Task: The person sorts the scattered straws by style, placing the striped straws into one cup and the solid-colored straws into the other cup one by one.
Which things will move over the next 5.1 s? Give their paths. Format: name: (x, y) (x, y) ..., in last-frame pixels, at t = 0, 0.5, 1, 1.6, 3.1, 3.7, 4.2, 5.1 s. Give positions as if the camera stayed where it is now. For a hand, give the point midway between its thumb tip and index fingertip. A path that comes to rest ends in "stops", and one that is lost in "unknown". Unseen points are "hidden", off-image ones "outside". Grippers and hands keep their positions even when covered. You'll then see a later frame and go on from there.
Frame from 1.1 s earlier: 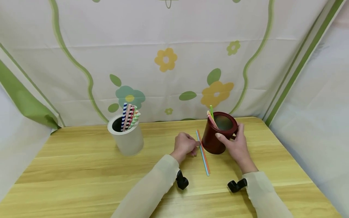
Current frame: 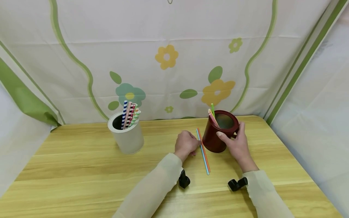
light blue straw: (202, 151) (198, 154) (197, 155) (197, 154) (190, 133) (187, 121) (188, 112) (192, 109)
left hand: (200, 145) (198, 147) (196, 147) (197, 144) (186, 126) (182, 115) (185, 106) (188, 105)

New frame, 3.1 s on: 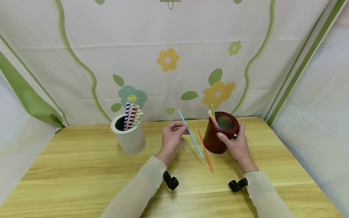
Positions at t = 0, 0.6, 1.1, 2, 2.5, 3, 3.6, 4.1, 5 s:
light blue straw: (191, 134) (188, 122) (188, 114) (192, 111) (195, 108) (203, 111) (209, 118) (213, 121) (214, 122)
left hand: (187, 127) (183, 117) (186, 108) (188, 107) (193, 105) (200, 107) (207, 115) (210, 118) (208, 121)

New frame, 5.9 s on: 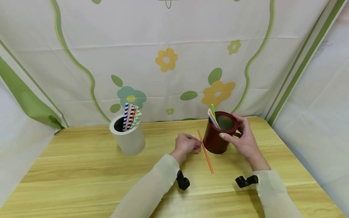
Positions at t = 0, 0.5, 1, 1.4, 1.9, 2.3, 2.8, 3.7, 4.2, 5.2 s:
orange straw: (206, 151) (205, 151) (204, 152) (205, 153) (200, 154) (199, 154) (192, 136) (192, 112) (204, 106) (211, 115)
left hand: (202, 144) (204, 146) (205, 148) (205, 149) (201, 150) (200, 147) (191, 132) (193, 112) (206, 107) (211, 110)

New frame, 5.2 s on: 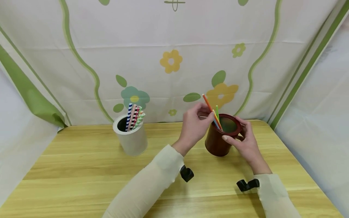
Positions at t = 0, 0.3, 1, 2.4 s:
left hand: (215, 112) (215, 113) (215, 118) (218, 121)

